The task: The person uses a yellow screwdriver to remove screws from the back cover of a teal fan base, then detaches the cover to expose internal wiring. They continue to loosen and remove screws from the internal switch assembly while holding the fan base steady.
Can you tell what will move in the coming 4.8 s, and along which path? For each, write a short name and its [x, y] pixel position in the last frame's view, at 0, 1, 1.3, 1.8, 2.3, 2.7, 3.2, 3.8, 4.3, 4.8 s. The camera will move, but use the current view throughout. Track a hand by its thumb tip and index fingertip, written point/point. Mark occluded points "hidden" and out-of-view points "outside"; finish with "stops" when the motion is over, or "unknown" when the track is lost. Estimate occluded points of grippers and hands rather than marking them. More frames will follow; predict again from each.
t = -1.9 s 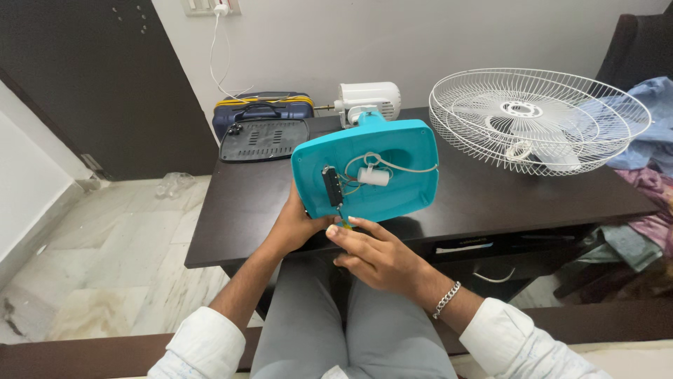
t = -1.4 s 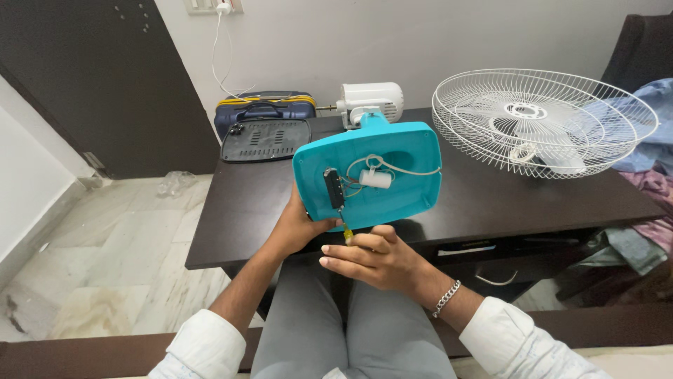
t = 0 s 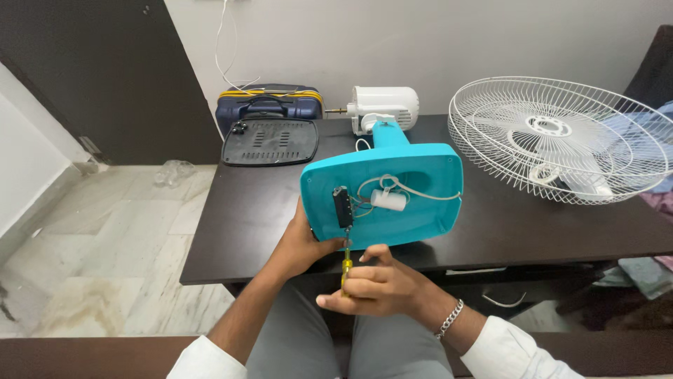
teal table fan body: [382, 189] [383, 190] [382, 187] [383, 194] [380, 191] [380, 191] [381, 190] [379, 191] [373, 190] [370, 196]
yellow screwdriver: [346, 265] hidden hidden hidden hidden hidden [338, 332] hidden hidden hidden
left hand: [345, 242]/[324, 190] [344, 238]/[319, 200] [345, 240]/[319, 200] [344, 244]/[295, 195] [344, 244]/[345, 233] [341, 236]/[343, 232] [343, 236]/[344, 233] [341, 237]/[337, 241] [343, 238]/[336, 237] [335, 240]/[326, 247]
right hand: [332, 294]/[322, 304] [347, 276]/[339, 276] [355, 293]/[346, 286] [354, 364]/[348, 345] outside/[349, 356] [342, 370]/[347, 363] [342, 304]/[344, 307] [379, 241]/[386, 235] [357, 242]/[360, 236] [348, 251]/[350, 241]

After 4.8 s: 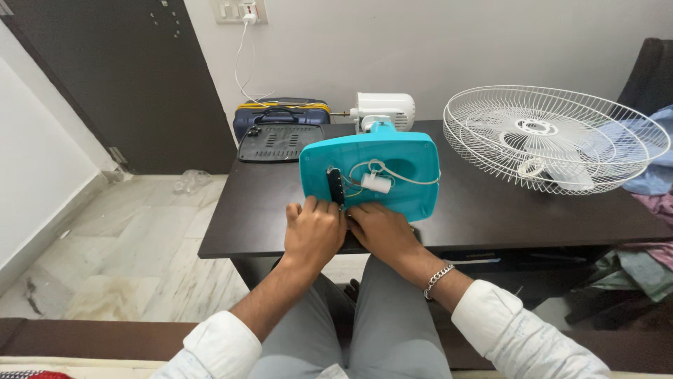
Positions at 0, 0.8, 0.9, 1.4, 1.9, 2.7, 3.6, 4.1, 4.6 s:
left hand: [339, 213]/[331, 219] [339, 209]/[332, 219] [341, 207]/[332, 217] [339, 211]/[333, 219] [343, 210]/[333, 217] [344, 205]/[329, 215] [302, 197]/[296, 201] [278, 176]/[273, 176] [282, 156]/[281, 154]
right hand: [350, 223]/[352, 215] [350, 220]/[355, 213] [350, 220]/[355, 211] [350, 221]/[355, 211] [349, 222]/[354, 210] [348, 223]/[354, 212] [351, 219]/[355, 210] [346, 203]/[350, 201] [350, 212]/[359, 212]

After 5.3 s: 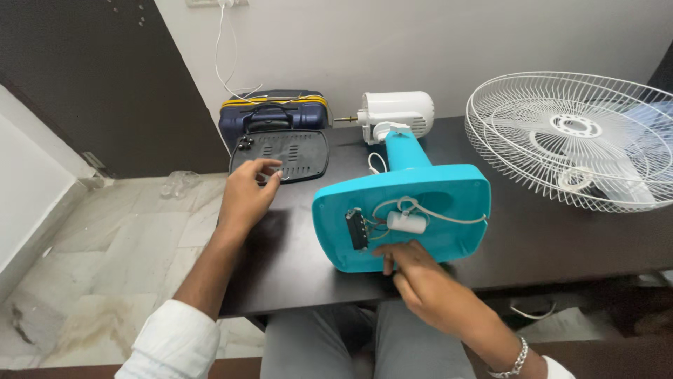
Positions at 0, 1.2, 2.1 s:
yellow screwdriver: hidden [432, 250] [441, 260]
left hand: [282, 175]/[279, 163] [391, 226]/[392, 202] [408, 223]/[393, 211]
right hand: [398, 277]/[378, 252] [433, 263]/[433, 245] [427, 271]/[437, 257]

